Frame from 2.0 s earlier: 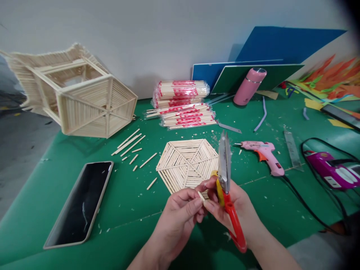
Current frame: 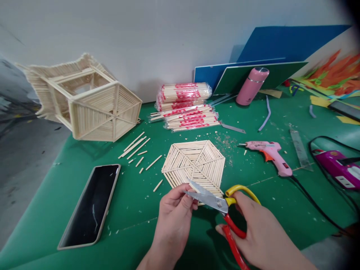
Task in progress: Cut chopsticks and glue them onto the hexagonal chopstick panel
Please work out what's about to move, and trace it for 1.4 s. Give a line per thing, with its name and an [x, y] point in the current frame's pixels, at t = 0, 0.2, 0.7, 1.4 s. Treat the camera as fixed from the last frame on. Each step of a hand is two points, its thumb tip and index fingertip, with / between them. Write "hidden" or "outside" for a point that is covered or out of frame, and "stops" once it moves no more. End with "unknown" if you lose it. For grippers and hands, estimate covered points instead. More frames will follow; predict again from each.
left hand: [197, 191]/[194, 190] [196, 192]/[193, 189] [196, 191]/[194, 190] [200, 193]/[199, 195]
right hand: [221, 224]/[229, 205] [220, 224]/[227, 205] [217, 227]/[224, 210] [219, 220]/[226, 210]

